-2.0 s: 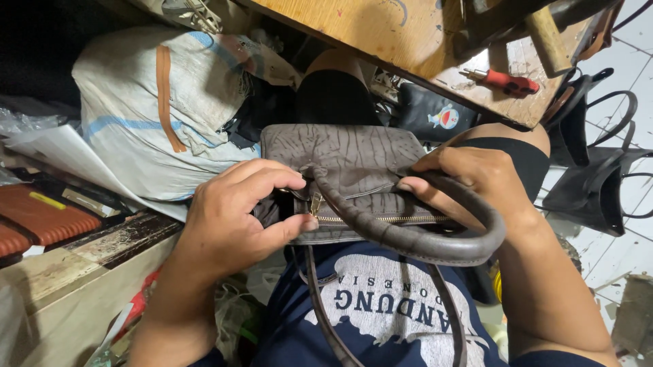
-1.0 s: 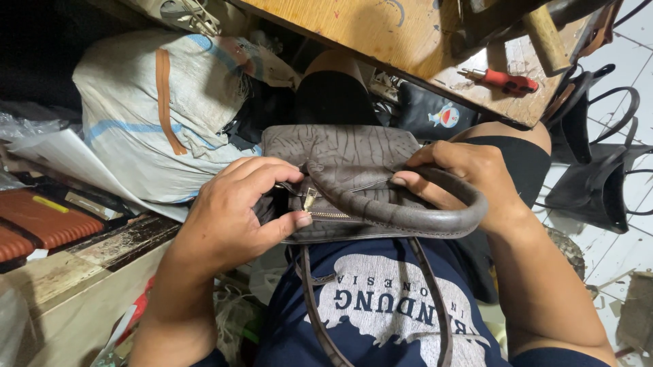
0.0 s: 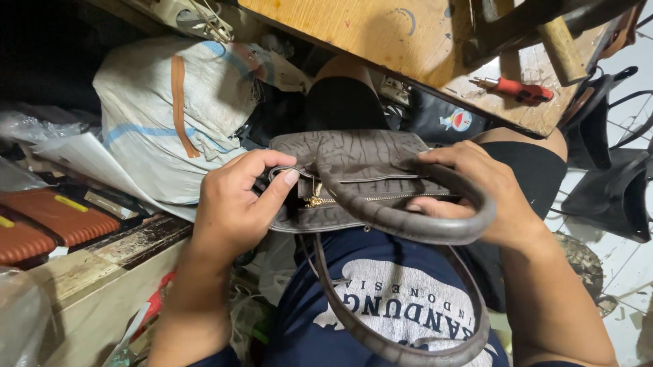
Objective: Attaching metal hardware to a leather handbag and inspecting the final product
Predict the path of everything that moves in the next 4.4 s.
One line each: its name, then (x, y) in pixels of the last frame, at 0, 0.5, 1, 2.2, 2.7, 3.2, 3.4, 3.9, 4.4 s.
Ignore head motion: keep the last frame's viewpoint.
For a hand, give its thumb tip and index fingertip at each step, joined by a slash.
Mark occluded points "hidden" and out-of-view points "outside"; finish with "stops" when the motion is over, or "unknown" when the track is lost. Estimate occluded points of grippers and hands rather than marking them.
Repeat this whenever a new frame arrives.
grey-brown leather handbag with gold zipper: (359, 183) (360, 181) (360, 176) (390, 179) (390, 178) (353, 164) (358, 168) (363, 177) (360, 186)
left hand: (290, 174)/(290, 163) (271, 179)/(286, 148) (314, 217)/(299, 150) unknown
right hand: (412, 208)/(423, 159) (433, 197)/(434, 155) (431, 198)/(442, 146) (438, 208)/(451, 150) (436, 207)/(452, 150) (428, 207)/(443, 149) (425, 207)/(439, 149) stops

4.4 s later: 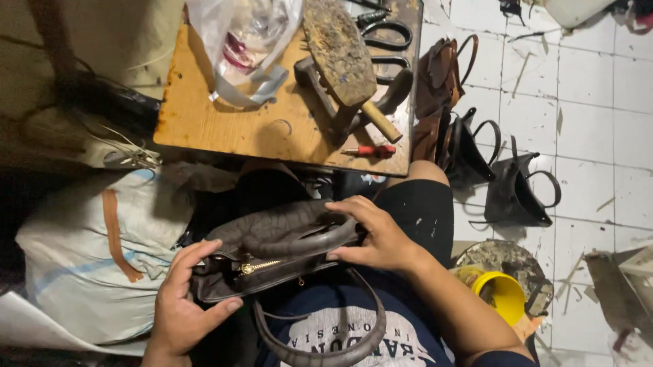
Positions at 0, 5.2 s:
grey-brown leather handbag with gold zipper: (278, 252) (292, 232)
left hand: (238, 298)/(215, 245) (204, 238)/(217, 231)
right hand: (331, 256)/(328, 206) (385, 255)/(381, 231)

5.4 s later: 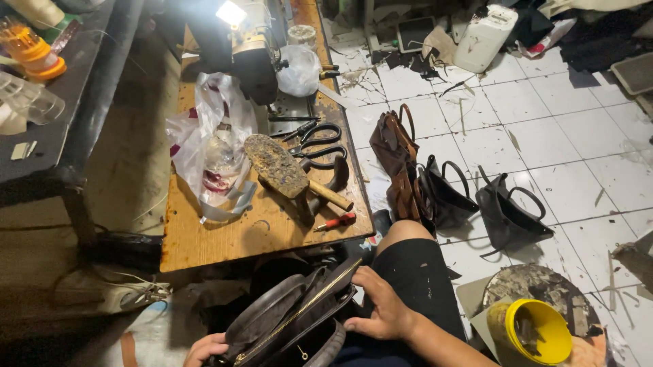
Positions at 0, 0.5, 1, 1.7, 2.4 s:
grey-brown leather handbag with gold zipper: (291, 316) (285, 323) (278, 334) stops
left hand: (218, 360)/(226, 347) outside/(226, 356) outside/(231, 348) outside/(229, 342) outside/(229, 340)
right hand: (348, 327)/(342, 281) (343, 311)/(352, 285) (336, 314)/(318, 285) (336, 314)/(330, 296) (336, 314)/(332, 298)

